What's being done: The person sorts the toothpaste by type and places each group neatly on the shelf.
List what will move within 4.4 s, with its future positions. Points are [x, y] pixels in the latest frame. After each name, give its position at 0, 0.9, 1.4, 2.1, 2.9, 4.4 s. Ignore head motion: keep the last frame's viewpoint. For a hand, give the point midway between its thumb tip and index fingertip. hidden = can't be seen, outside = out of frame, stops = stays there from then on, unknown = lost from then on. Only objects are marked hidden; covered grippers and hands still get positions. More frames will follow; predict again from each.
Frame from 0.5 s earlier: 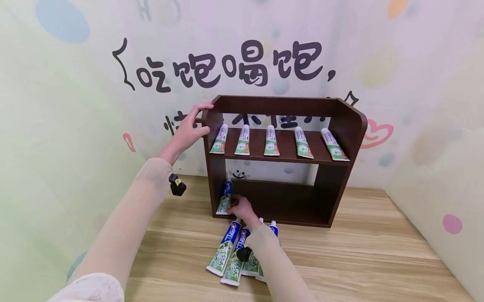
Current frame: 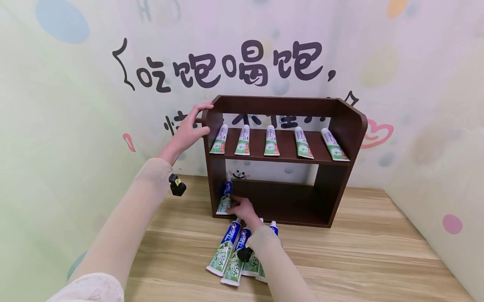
right hand: [228, 203] [233, 192] [249, 196] [269, 218] [265, 237] [269, 239]

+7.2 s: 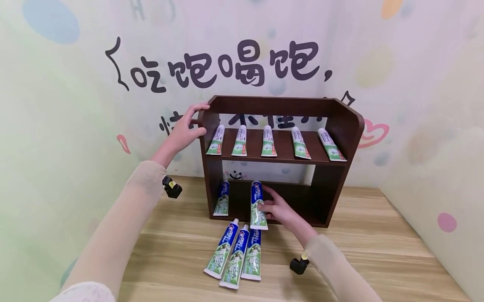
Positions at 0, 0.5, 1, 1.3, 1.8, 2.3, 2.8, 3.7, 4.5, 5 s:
blue and green toothpaste tube: [258, 205] [252, 198] [250, 191] [246, 191] [244, 194] [242, 196] stops
right hand: [259, 195] [254, 189] [253, 184] [250, 186] [247, 188] [242, 190] [241, 194] [241, 197] stops

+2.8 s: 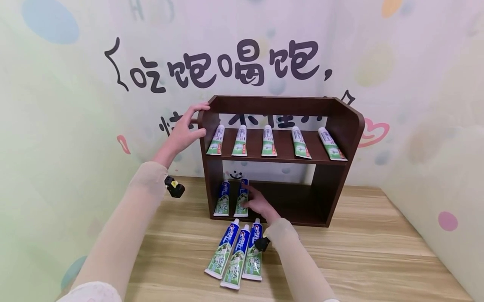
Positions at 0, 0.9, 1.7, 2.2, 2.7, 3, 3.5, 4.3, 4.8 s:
right hand: [241, 194] [242, 197] [241, 198] [241, 198] [242, 198] [242, 198] [242, 198] [243, 198] [248, 201]

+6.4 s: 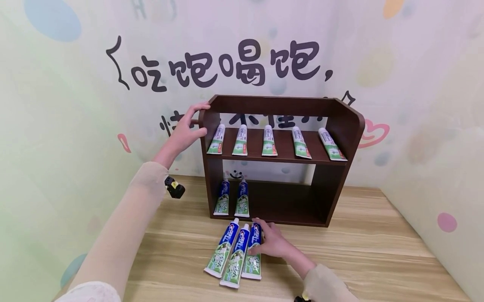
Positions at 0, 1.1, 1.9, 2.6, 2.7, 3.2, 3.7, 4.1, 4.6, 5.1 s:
blue and green toothpaste tube: [253, 250] [258, 250] [260, 251] [263, 253] [263, 252] [263, 245] [265, 230] [267, 217] [267, 203] [268, 194]
right hand: [250, 235] [250, 236] [253, 236] [257, 237] [258, 237] [258, 231] [262, 218] [265, 209] [266, 197] [267, 190]

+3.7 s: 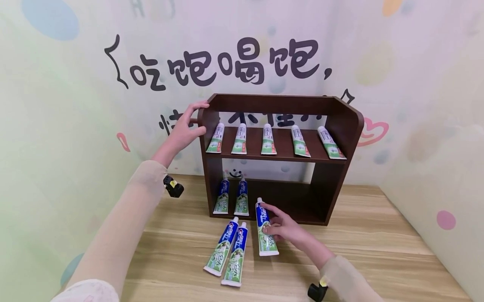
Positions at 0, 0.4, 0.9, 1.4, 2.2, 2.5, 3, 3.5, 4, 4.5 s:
blue and green toothpaste tube: [265, 228] [267, 216] [267, 202] [268, 193] [267, 191] [265, 194] [263, 197] stops
right hand: [262, 216] [265, 208] [266, 196] [266, 189] [266, 187] [263, 190] [262, 194] stops

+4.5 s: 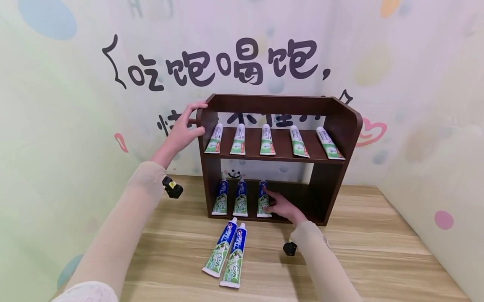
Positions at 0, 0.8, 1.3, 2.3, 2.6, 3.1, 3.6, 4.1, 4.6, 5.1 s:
right hand: [263, 198] [263, 199] [264, 199] [263, 199] [264, 199] [264, 199] [264, 200] [263, 196] [249, 207] [241, 223]

